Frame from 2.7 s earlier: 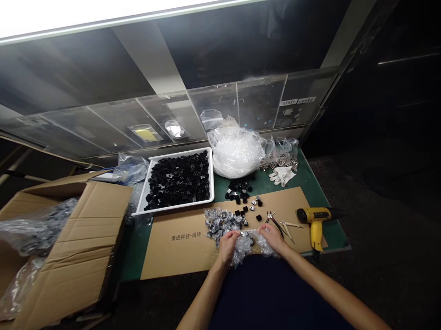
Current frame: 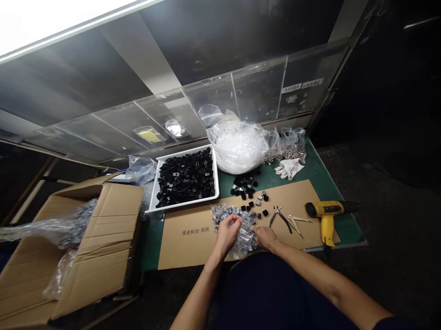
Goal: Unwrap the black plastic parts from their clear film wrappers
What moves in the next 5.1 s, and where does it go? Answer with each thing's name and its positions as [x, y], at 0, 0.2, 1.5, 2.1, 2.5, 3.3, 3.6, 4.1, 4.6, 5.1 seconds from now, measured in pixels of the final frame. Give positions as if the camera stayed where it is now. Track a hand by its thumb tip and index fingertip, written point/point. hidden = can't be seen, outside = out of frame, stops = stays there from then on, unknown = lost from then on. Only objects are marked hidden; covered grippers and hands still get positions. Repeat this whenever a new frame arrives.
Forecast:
bunch of clear film wrappers: [241, 241] [237, 245] [245, 245] [241, 242] [239, 234] [244, 250] [246, 250] [242, 250] [243, 243] [240, 241]
small wad of clear film wrappers: hidden hidden [270, 242] [264, 240] [260, 239] [262, 230] [263, 234] [267, 238] [271, 242] [271, 242]
black plastic part: hidden hidden hidden hidden hidden hidden hidden [248, 227] [257, 216] hidden
left hand: [241, 220]/[241, 222] [235, 225]/[235, 226] [245, 224]/[247, 223] [240, 215]/[243, 215] [236, 211]/[238, 213] [242, 233]/[245, 230] [246, 228]/[248, 231] [239, 224]/[249, 229] [246, 217]/[248, 217] [238, 213]/[238, 218]
right hand: [256, 239]/[253, 233] [256, 236]/[254, 235] [262, 232]/[263, 234] [259, 246]/[259, 244] [259, 233]/[259, 233] [258, 220]/[258, 219] [258, 224]/[256, 219] [258, 221]/[257, 225] [262, 227]/[263, 234] [267, 245]/[266, 242]

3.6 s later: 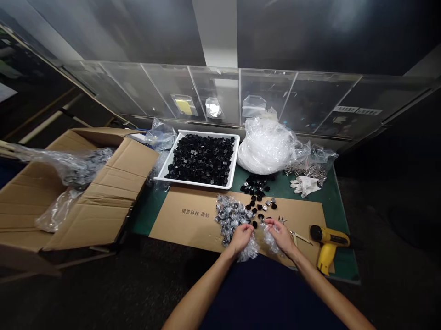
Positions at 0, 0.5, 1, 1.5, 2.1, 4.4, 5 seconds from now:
bunch of clear film wrappers: [249, 248] [248, 248] [249, 241] [248, 238] [227, 260] hidden [242, 252]
small wad of clear film wrappers: [271, 239] [278, 245] [275, 249] [274, 250] hidden hidden [255, 245]
black plastic part: hidden [260, 227] [270, 220] hidden hidden hidden hidden
left hand: [254, 228]/[255, 231] [252, 222]/[260, 230] [259, 217]/[259, 218] [253, 211]/[251, 215] [235, 236]/[234, 242] unknown
right hand: [268, 228]/[266, 222] [273, 226]/[269, 229] [270, 232]/[268, 240] [269, 251]/[268, 248] [252, 246]/[251, 246] unknown

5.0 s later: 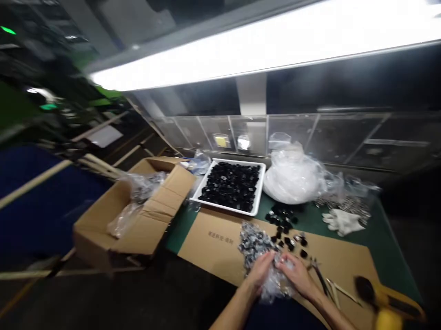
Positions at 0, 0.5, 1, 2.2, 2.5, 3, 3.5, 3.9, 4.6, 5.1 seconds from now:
bunch of clear film wrappers: [271, 285] [275, 283] [271, 288] [263, 291] [266, 289] [271, 283] [277, 274] [260, 276] [272, 286] [268, 286]
small wad of clear film wrappers: [286, 280] [300, 279] [301, 278] [292, 268] [291, 266] [306, 279] [306, 283] [303, 285] [299, 289] [301, 292]
black plastic part: [277, 258] [284, 261] [284, 267] hidden hidden hidden hidden hidden hidden hidden
black plastic part: hidden hidden hidden hidden [281, 248] [283, 258] [290, 266] hidden hidden hidden
left hand: [273, 253]/[279, 258] [279, 254]/[284, 256] [277, 260]/[279, 262] [261, 267]/[255, 275] [267, 264]/[265, 260] [278, 256]/[279, 256] [282, 253]/[279, 255] [258, 248]/[259, 254] [282, 263]/[281, 261] [277, 263]/[277, 262]
right hand: [280, 265]/[283, 266] [296, 257]/[298, 263] [295, 259]/[297, 262] unknown

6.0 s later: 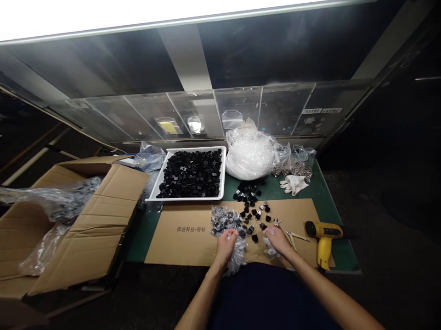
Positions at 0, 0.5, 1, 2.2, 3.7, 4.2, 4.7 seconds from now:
bunch of clear film wrappers: [237, 255] [223, 264] [235, 263] [241, 255] [237, 250] [236, 255] [236, 256]
small wad of clear film wrappers: [271, 247] [266, 249] [260, 253] [270, 247] [259, 240] [268, 239] [266, 239]
black plastic part: hidden hidden hidden hidden [246, 224] [253, 234] [254, 240]
left hand: [238, 232]/[237, 235] [224, 238]/[222, 247] [244, 243]/[246, 239] [243, 235]/[243, 237] [242, 227]/[242, 223] [240, 234]/[240, 234] [237, 236]/[236, 238]
right hand: [264, 231]/[264, 233] [247, 250]/[245, 248] [252, 240]/[251, 244] [266, 230]/[265, 233] [250, 227]/[251, 230] [259, 226]/[261, 229] [259, 226]/[260, 228]

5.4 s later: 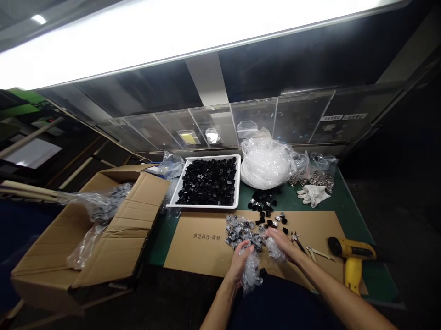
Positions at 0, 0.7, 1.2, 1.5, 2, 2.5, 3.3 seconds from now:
bunch of clear film wrappers: [251, 272] [261, 265] [257, 260] [255, 259] [244, 257] [247, 272] [255, 264]
small wad of clear film wrappers: [274, 248] [283, 257] [280, 262] [275, 260] [274, 261] [274, 263] [287, 262]
black plastic part: hidden hidden hidden hidden hidden [257, 244] [273, 251]
left hand: [253, 246]/[252, 243] [262, 243]/[262, 244] [256, 238]/[256, 239] [254, 239]/[255, 239] [240, 238]/[241, 235] [252, 247]/[251, 243] [255, 241]/[255, 243]
right hand: [267, 232]/[265, 238] [277, 240]/[275, 243] [276, 248]/[273, 244] [271, 248]/[266, 243] [263, 248]/[260, 242] [263, 245]/[264, 248] [281, 244]/[279, 247]

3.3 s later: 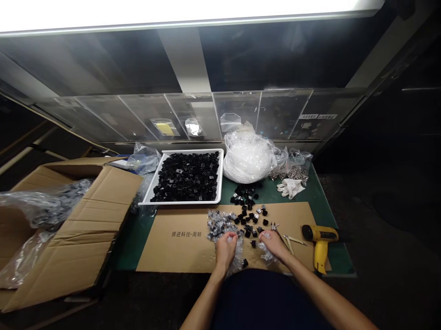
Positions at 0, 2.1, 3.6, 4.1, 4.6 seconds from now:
bunch of clear film wrappers: [236, 257] [241, 263] [233, 268] [236, 265] [236, 265]
small wad of clear film wrappers: [266, 251] hidden [252, 258] stops

